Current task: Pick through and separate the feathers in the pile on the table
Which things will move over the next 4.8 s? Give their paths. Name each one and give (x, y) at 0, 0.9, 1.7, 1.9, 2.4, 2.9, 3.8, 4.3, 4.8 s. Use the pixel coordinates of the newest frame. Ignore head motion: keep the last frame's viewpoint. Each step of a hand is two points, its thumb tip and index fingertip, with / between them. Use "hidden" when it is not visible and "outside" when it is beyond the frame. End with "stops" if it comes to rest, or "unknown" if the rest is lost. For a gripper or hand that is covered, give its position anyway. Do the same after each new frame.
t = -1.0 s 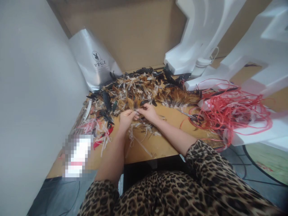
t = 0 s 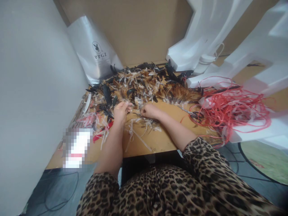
brown and black feather bunch: (125, 98) (124, 97) (131, 99) (132, 99) (133, 100) (134, 100) (135, 99) (136, 100) (137, 100)
left hand: (128, 103)/(129, 103) (128, 103)/(129, 103) (134, 105)/(134, 105) (135, 106)/(135, 106) (136, 106)/(135, 107) (136, 106)/(136, 106) (137, 107)/(136, 107) (138, 107)/(137, 108) (139, 108)/(139, 109)
right hand: (142, 115)/(143, 115) (145, 107)/(145, 108) (138, 104)/(139, 104) (137, 106)/(138, 106) (137, 107)/(139, 107) (138, 105)/(141, 106) stops

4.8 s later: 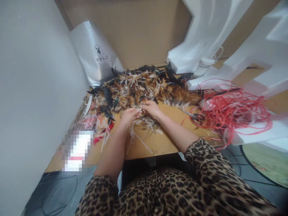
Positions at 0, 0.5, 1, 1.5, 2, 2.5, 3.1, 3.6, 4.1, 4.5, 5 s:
brown and black feather bunch: (139, 102) (138, 102) (136, 101) (137, 102) (137, 102) (135, 102) (131, 99) (129, 98) (131, 100) (140, 105) (138, 104)
left hand: (140, 110)/(140, 110) (140, 110)/(141, 111) (139, 109)/(138, 110) (139, 110)/(139, 112) (140, 110)/(140, 112) (136, 107)/(137, 110) (134, 107)/(135, 108) (133, 106)/(133, 107) (133, 108)/(133, 109) (139, 112)/(139, 113) (137, 110)/(137, 111)
right hand: (139, 106)/(141, 107) (140, 106)/(141, 105) (139, 106)/(141, 105) (139, 106)/(142, 108) (138, 107)/(142, 109) (142, 116)/(141, 115) (145, 123)/(146, 123) (140, 109)/(141, 108) (145, 112)/(141, 109) (145, 113)/(143, 111) (142, 114)/(143, 114)

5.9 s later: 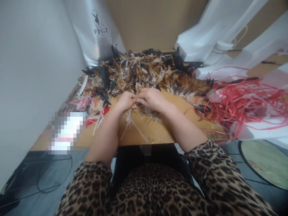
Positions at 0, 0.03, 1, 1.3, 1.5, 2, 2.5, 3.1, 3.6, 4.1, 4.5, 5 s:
brown and black feather bunch: (138, 89) (138, 89) (138, 82) (137, 85) (137, 86) (141, 80) (139, 85) (149, 85) (146, 82) (145, 84) (143, 83) (141, 85)
left hand: (141, 101)/(139, 104) (141, 101)/(139, 104) (138, 91)/(137, 93) (138, 97)/(140, 99) (141, 101)/(141, 104) (139, 90)/(139, 92) (139, 95)/(139, 98) (144, 96)/(144, 99) (142, 95)/(142, 95) (141, 95)/(140, 96) (143, 93)/(142, 95) (141, 91)/(142, 91)
right hand: (138, 100)/(138, 101) (138, 100)/(138, 101) (140, 93)/(139, 94) (139, 97)/(138, 98) (142, 93)/(142, 94) (140, 88)/(143, 90) (139, 96)/(139, 97) (143, 93)/(144, 93) (141, 90)/(144, 90) (144, 89)/(146, 90) (143, 91)/(145, 92) (142, 93)/(144, 93)

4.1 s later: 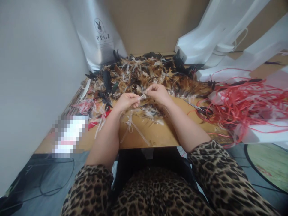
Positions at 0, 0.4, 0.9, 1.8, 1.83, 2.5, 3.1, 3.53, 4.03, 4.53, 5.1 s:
brown and black feather bunch: (145, 88) (144, 86) (142, 89) (137, 91) stops
right hand: (145, 92)/(147, 93) (144, 94)/(146, 95) (143, 96)/(145, 96) (144, 93)/(143, 93) (145, 92)/(143, 93) (146, 95)/(144, 97) (145, 95)/(143, 97) (144, 97)/(142, 98) (144, 98)/(143, 99) stops

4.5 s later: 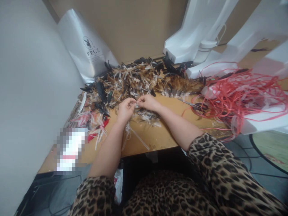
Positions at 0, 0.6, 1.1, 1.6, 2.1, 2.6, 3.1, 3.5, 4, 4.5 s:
brown and black feather bunch: (132, 97) (132, 97) (132, 98) (134, 98) (134, 96) (134, 91) (136, 92) (137, 94) stops
left hand: (135, 105)/(136, 103) (134, 105)/(136, 103) (134, 105)/(134, 104) (134, 105)/(133, 105) (133, 100)/(133, 102) (128, 100)/(127, 99) (135, 103)/(133, 100) stops
right hand: (139, 104)/(138, 106) (138, 104)/(138, 106) (139, 103)/(138, 104) (143, 102)/(142, 102) (142, 100)/(141, 101) (141, 91)/(140, 93) (136, 98)/(139, 99) (136, 100)/(136, 100) stops

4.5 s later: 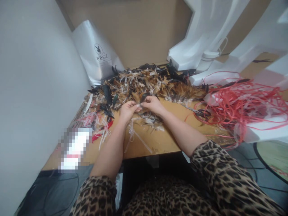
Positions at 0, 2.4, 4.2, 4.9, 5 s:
brown and black feather bunch: (140, 98) (134, 101) (135, 102) (141, 99) (153, 93)
left hand: (140, 106)/(137, 105) (134, 103)/(131, 104) (134, 103)/(131, 104) (140, 105)/(138, 105) (138, 104)/(138, 103)

